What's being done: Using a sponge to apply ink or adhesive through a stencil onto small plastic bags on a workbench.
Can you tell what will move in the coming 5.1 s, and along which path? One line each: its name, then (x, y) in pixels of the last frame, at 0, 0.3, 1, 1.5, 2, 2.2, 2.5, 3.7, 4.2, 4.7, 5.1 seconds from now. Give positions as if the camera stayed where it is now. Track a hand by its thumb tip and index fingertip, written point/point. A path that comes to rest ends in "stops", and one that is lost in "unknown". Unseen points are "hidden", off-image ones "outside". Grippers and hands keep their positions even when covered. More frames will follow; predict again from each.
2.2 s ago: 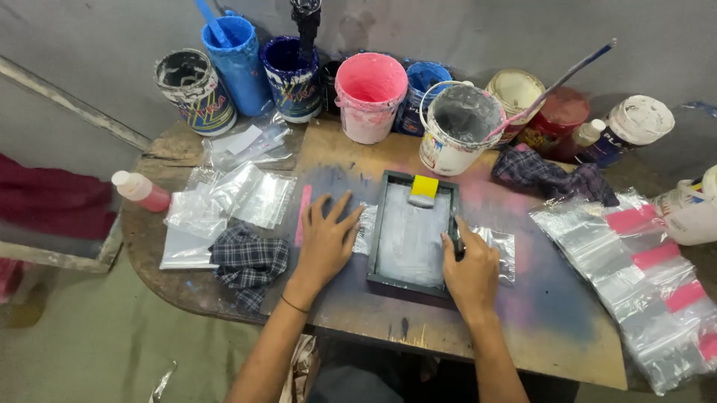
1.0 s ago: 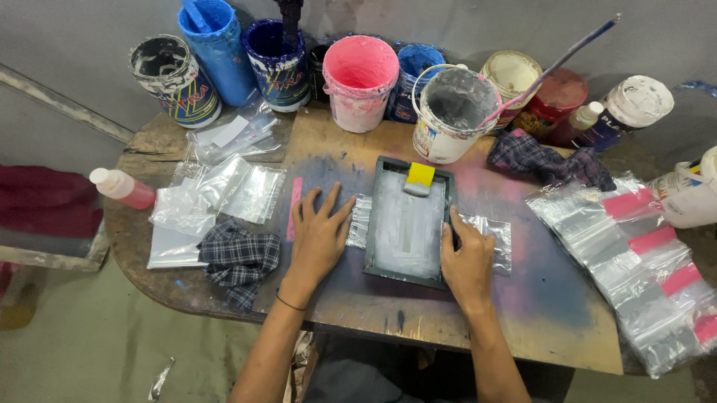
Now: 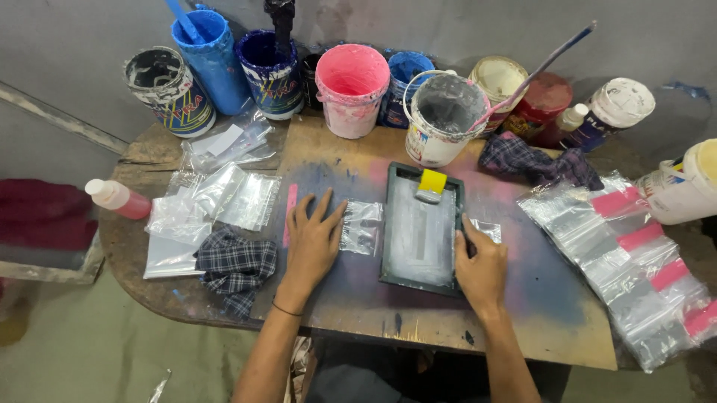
dark screen-printing frame: (422, 229) (439, 231) stops
yellow sponge squeegee: (431, 185) (431, 185) (431, 185) (431, 185) (431, 185) (431, 185) (431, 185) (431, 185) (456, 177) (452, 202) (457, 245)
left hand: (338, 222)/(345, 205) (335, 221)/(343, 205) (335, 220)/(339, 204) (334, 221)/(339, 204) (334, 218)/(337, 202) (334, 218)/(337, 201) (334, 218)/(336, 202) (409, 211)/(406, 190) (409, 213)/(407, 196) stops
right hand: (456, 234)/(459, 214) (477, 236)/(479, 219) (474, 233)/(477, 216) (473, 234)/(477, 217) (474, 231)/(479, 215) (474, 233)/(480, 216) (473, 233)/(480, 217) (485, 223)/(491, 212) (447, 187)/(450, 175) (449, 220)/(441, 213) (457, 268)/(444, 262)

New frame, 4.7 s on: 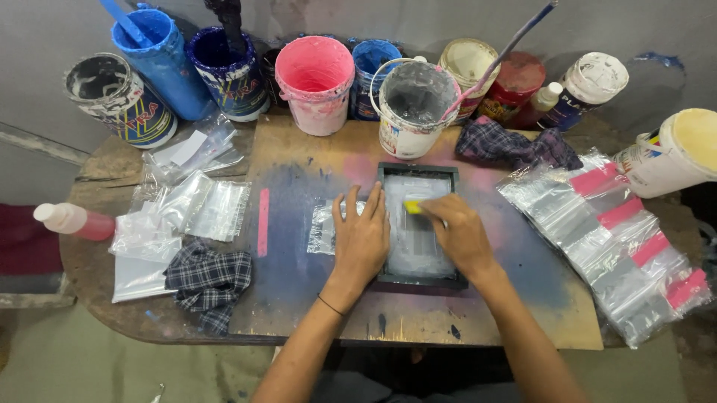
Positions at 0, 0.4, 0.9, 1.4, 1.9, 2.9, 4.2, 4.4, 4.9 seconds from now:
yellow sponge squeegee: (416, 209) (422, 259) (421, 180) (420, 262) (414, 223) (410, 228) (426, 193) (420, 190) (420, 252)
right hand: (428, 215)/(419, 209) (438, 265)/(425, 259) (432, 179)/(424, 177) (440, 264)/(425, 259) (431, 227)/(418, 225) (427, 229)/(415, 230) (436, 194)/(428, 190) (433, 189)/(426, 189) (434, 253)/(426, 249)

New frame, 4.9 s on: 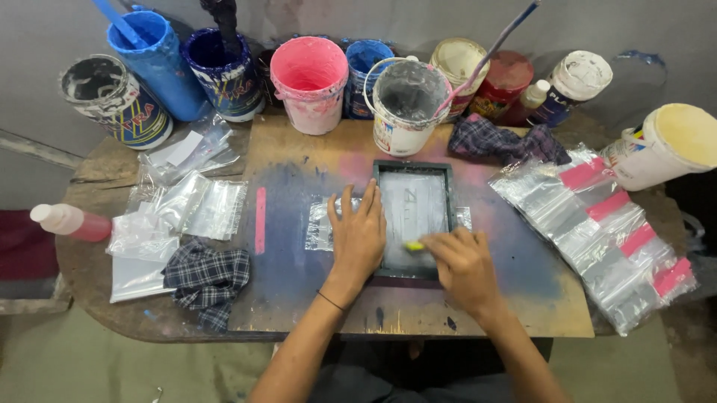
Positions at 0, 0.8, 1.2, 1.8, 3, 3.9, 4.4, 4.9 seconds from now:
yellow sponge squeegee: (416, 246) (418, 224) (410, 210) (415, 209) (412, 207) (413, 242) (412, 184) (424, 251)
right hand: (429, 247)/(421, 243) (433, 228)/(425, 225) (428, 213)/(415, 211) (430, 210)/(420, 205) (426, 208)/(415, 206) (427, 252)/(417, 245) (423, 186)/(416, 180) (443, 255)/(429, 250)

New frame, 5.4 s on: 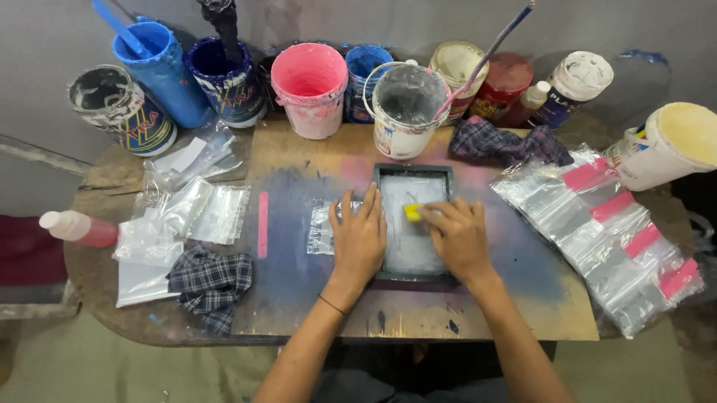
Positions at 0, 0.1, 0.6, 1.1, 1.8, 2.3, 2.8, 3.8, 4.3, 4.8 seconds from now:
yellow sponge squeegee: (413, 213) (415, 231) (413, 190) (409, 255) (417, 252) (419, 188) (418, 258) (411, 194) (403, 252) (410, 210)
right hand: (425, 220)/(419, 216) (429, 242)/(421, 237) (421, 190)/(420, 189) (424, 258)/(414, 252) (432, 258)/(423, 252) (430, 185)/(426, 183) (435, 260)/(424, 253) (422, 196)/(416, 192) (419, 253)/(409, 251) (423, 213)/(415, 210)

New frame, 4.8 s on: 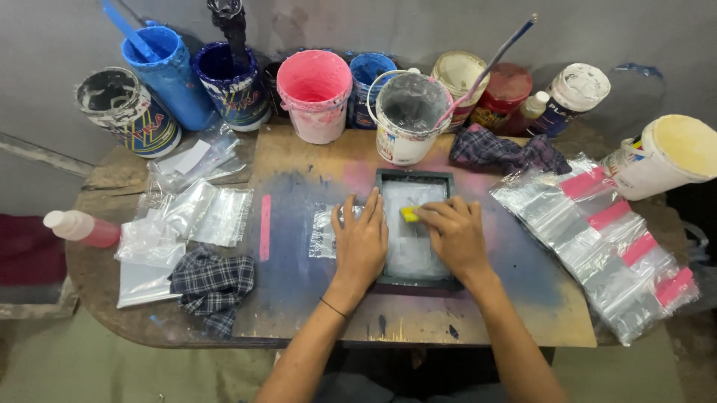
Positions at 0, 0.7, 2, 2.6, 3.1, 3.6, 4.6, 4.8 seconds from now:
yellow sponge squeegee: (410, 215) (419, 189) (423, 250) (417, 232) (419, 213) (418, 259) (415, 251) (415, 210)
right hand: (423, 218)/(415, 215) (428, 188)/(424, 185) (440, 256)/(432, 252) (434, 237)/(422, 232) (432, 216)/(425, 210) (433, 263)/(424, 257) (429, 251)/(418, 246) (426, 211)/(419, 206)

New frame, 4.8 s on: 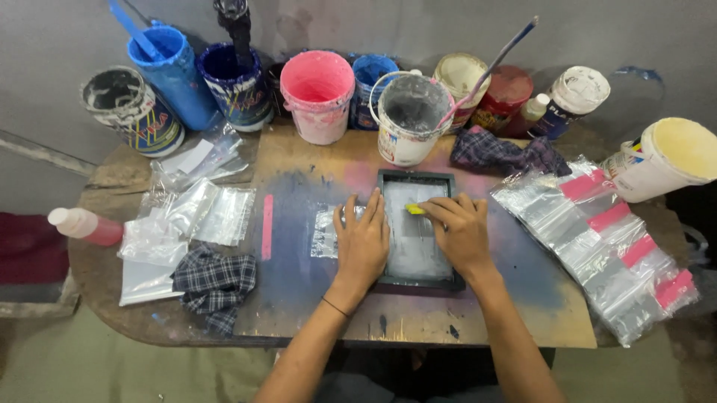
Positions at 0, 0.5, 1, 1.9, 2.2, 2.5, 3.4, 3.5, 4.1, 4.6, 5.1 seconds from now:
yellow sponge squeegee: (416, 209) (423, 247) (422, 214) (413, 235) (412, 231) (400, 186) (408, 211) (411, 231) (422, 187) (422, 263) (412, 216)
right hand: (427, 211)/(419, 206) (440, 249)/(431, 246) (436, 213)/(429, 212) (427, 244)/(419, 239) (425, 234)/(419, 231) (408, 186)/(402, 184) (421, 216)/(415, 213) (425, 237)/(419, 233) (433, 186)/(428, 184) (438, 268)/(429, 261) (425, 222)/(418, 218)

